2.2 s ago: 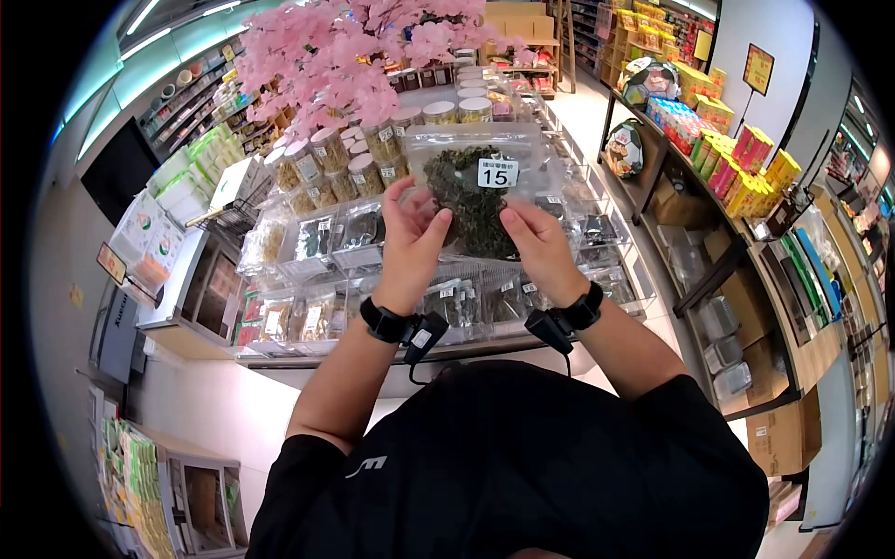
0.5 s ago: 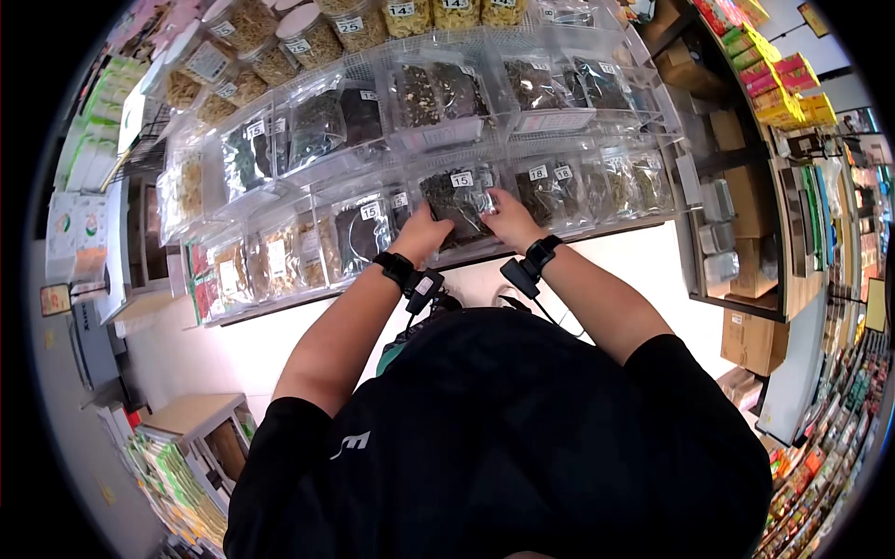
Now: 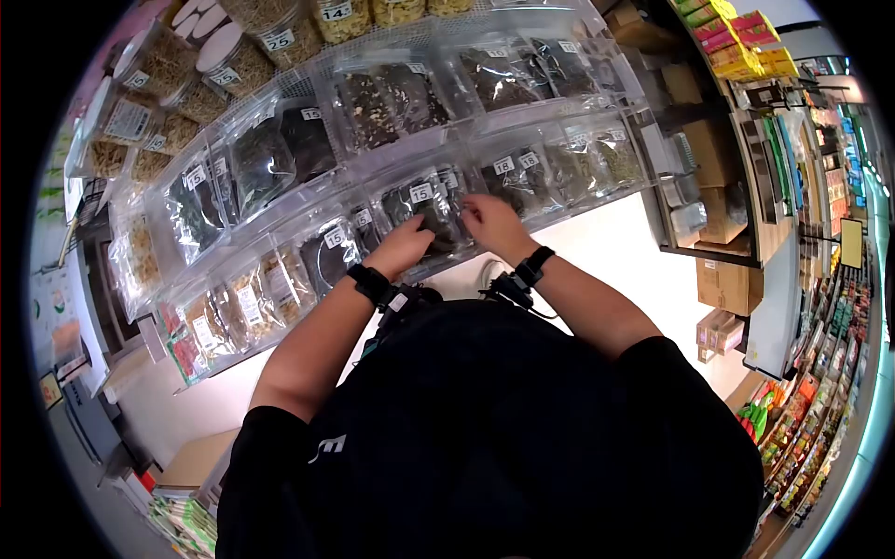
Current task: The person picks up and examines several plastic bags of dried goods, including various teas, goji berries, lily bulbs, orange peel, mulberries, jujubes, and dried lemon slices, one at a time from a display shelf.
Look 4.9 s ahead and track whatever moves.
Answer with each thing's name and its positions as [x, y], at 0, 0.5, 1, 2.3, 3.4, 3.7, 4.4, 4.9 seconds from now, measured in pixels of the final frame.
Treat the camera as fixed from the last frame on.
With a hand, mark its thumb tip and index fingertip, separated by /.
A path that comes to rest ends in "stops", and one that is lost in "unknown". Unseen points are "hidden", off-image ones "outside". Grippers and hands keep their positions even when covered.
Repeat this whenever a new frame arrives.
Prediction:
bag of needle-leaf tea labeled 18: [505, 183] [505, 183] [504, 190] [741, 396] [679, 485] [725, 395] [562, 215] [525, 183]
left hand: [431, 231]/[426, 214] [444, 226]/[430, 217] [471, 248]/[464, 238] [719, 448]/[729, 409] [691, 473]/[744, 475] [678, 410]/[712, 398] [549, 221]/[516, 211] [522, 201]/[492, 194]
right hand: [469, 211]/[469, 197] [512, 184]/[524, 181] [503, 191]/[512, 193] unknown

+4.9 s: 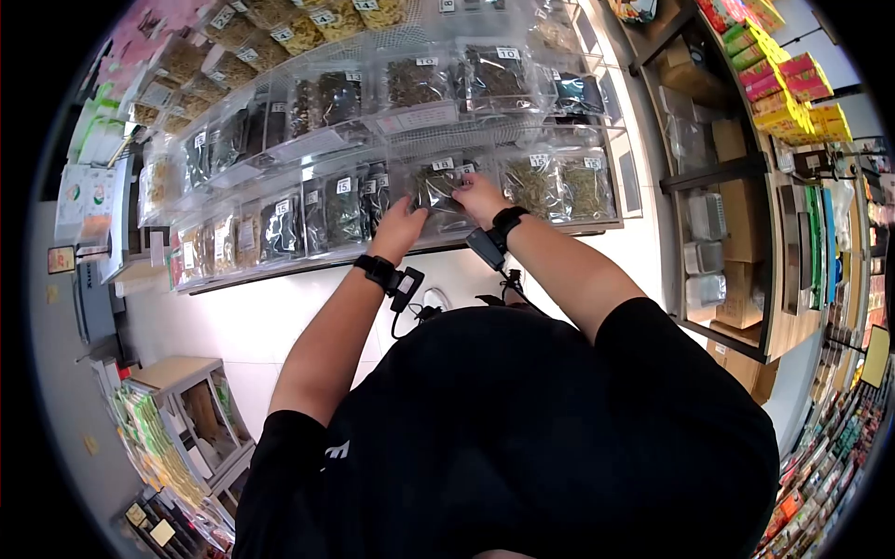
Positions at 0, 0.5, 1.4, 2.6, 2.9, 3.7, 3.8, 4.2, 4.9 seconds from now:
bag of Longjing green tea labeled 15: [531, 184] [531, 184] [532, 179] hidden hidden [647, 47] [599, 70] [575, 176] [529, 189]
left hand: [422, 206]/[406, 196] [427, 212]/[422, 200] [467, 190]/[470, 185] unknown
right hand: [452, 191]/[458, 174] [509, 165]/[508, 158] [547, 169]/[548, 175] unknown

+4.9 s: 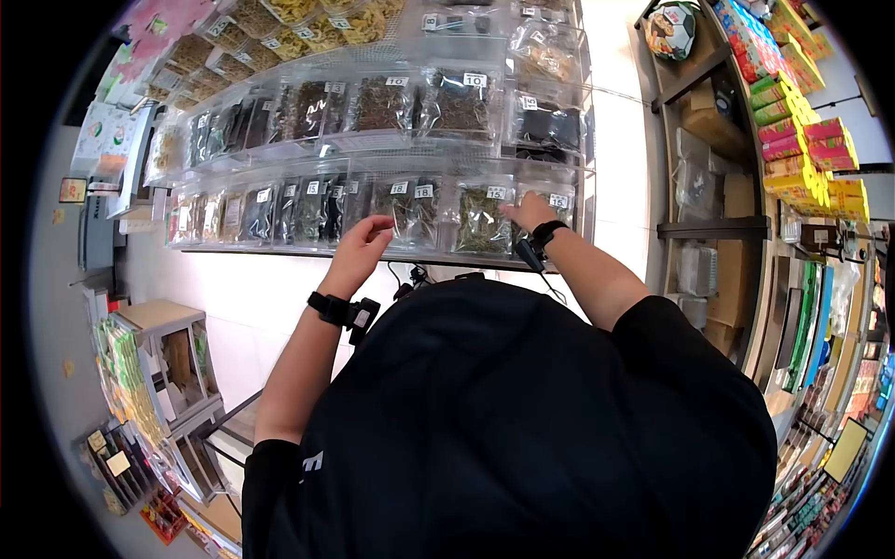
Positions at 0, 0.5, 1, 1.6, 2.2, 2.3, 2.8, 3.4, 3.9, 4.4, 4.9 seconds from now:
bag of Longjing green tea labeled 15: [557, 210] [532, 223] [551, 197] [390, 165] [278, 213] [272, 219] [290, 235] [417, 179] [522, 193] [535, 214] [550, 208]
left hand: [389, 229]/[393, 218] [391, 222]/[397, 214] [419, 200]/[427, 191] [359, 222]/[380, 164] [246, 250]/[266, 210] [239, 250]/[261, 214] [244, 222]/[274, 193] [390, 205]/[407, 153] [501, 191]/[504, 180] [509, 220]/[506, 217] [551, 194]/[550, 197]
right hand: [505, 212]/[527, 207] [540, 206]/[554, 213] [565, 187]/[568, 190] [429, 177]/[451, 116] [293, 277]/[298, 225] [286, 281]/[293, 227] [302, 283]/[306, 225] [448, 209]/[473, 163] [606, 204]/[612, 188] [676, 260]/[674, 249] [691, 265]/[687, 254]

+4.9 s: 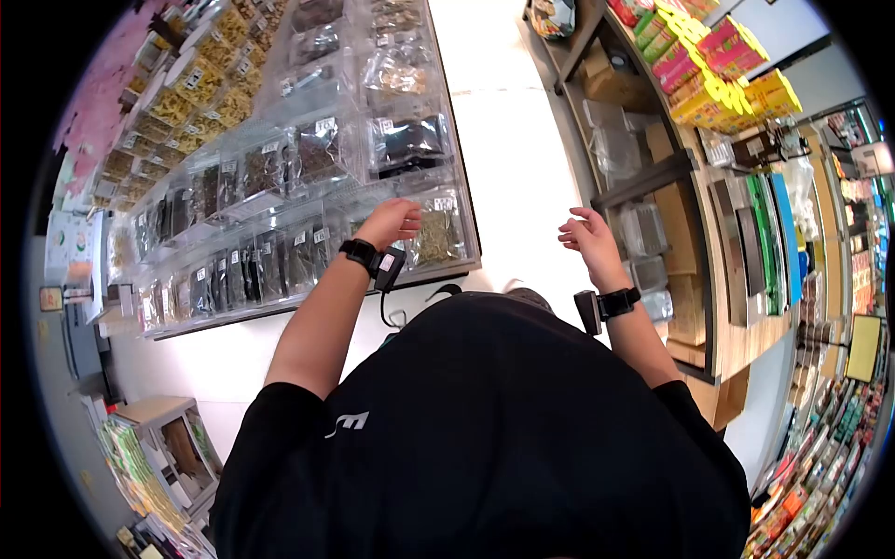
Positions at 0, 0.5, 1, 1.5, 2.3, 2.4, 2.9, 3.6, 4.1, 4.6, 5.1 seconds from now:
bag of black tea labeled 15: [410, 141] [410, 141] [410, 141] [410, 141] [409, 137] [409, 138] [357, 80] outside outside [326, 40] [406, 142]
left hand: [412, 201]/[417, 204] [449, 146]/[453, 150] [411, 139]/[414, 154] [382, 134]/[394, 139] [393, 126]/[397, 130] [394, 126]/[397, 132] [383, 46]/[357, 66] outside outside [368, 1]/[331, 13] [416, 127]/[404, 147]
right hand: [572, 217]/[570, 208] [645, 150]/[636, 146] [640, 78]/[626, 79] [465, 22]/[453, 47] [383, 115]/[380, 123] [391, 112]/[381, 120] [383, 38]/[324, 28] outside outside outside [409, 97]/[400, 104]

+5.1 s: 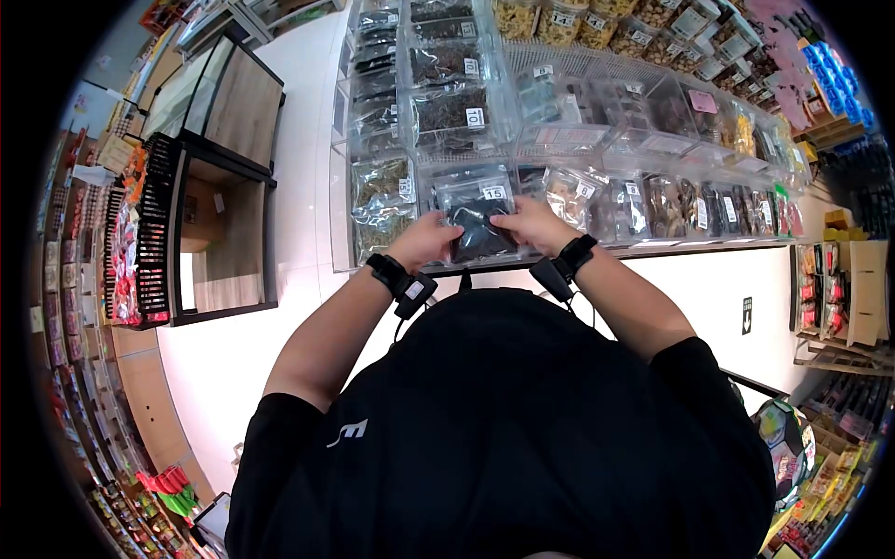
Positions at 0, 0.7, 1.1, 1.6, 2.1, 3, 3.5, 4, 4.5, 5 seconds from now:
bag of pale yellow cubes labeled 8: [571, 196] [571, 196] [565, 207] [563, 203] [589, 166] [601, 63] [604, 58] [605, 56] [609, 103] [564, 211]
left hand: [458, 222]/[451, 211] [460, 208]/[454, 200] [547, 193]/[536, 174] [572, 200]/[550, 182] [580, 196]/[563, 140] [546, 173]/[505, 39] [542, 180]/[499, 35] [550, 167]/[503, 37] [576, 172]/[564, 109] [546, 212]/[541, 218]
right hand: [493, 213]/[496, 204] [526, 204]/[531, 196] [594, 195]/[595, 200] [586, 193]/[599, 194] [613, 183]/[636, 158] [670, 162]/[728, 48] [645, 167]/[681, 50] [626, 168]/[667, 69] [629, 176]/[653, 114] [577, 223]/[592, 207]

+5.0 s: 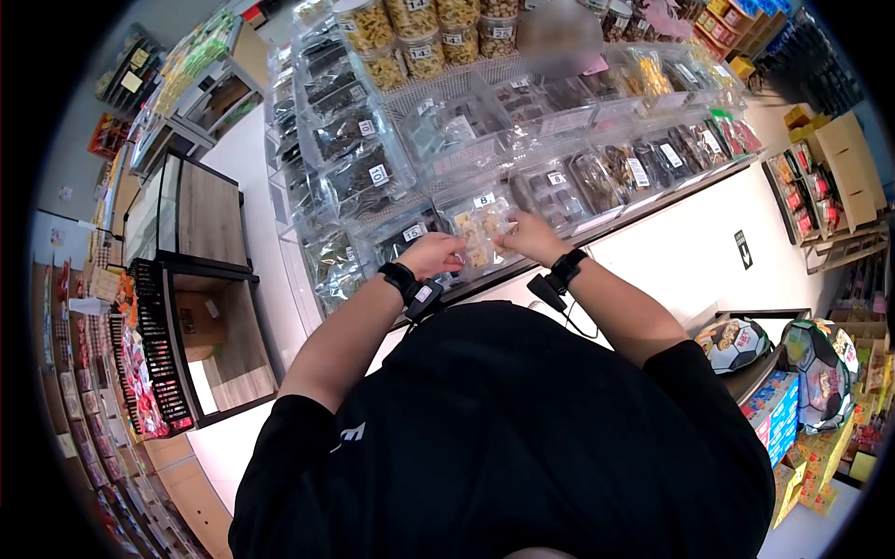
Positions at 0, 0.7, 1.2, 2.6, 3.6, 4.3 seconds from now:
bag of pale yellow cubes labeled 8: [480, 228] [497, 217] stops
bag of dark brown cubes labeled 8: [555, 196] [555, 196] [558, 193] [681, 165] [697, 145] [608, 194]
left hand: [464, 235]/[464, 242] [476, 223]/[473, 222] [457, 253]/[460, 250] [663, 177]/[654, 164] [689, 157]/[655, 123] [596, 193]/[576, 195]
right hand: [496, 234]/[510, 213] [561, 182]/[568, 173] [553, 187]/[563, 192] [694, 178]/[684, 145] [713, 164]/[704, 112] [619, 190]/[612, 177]

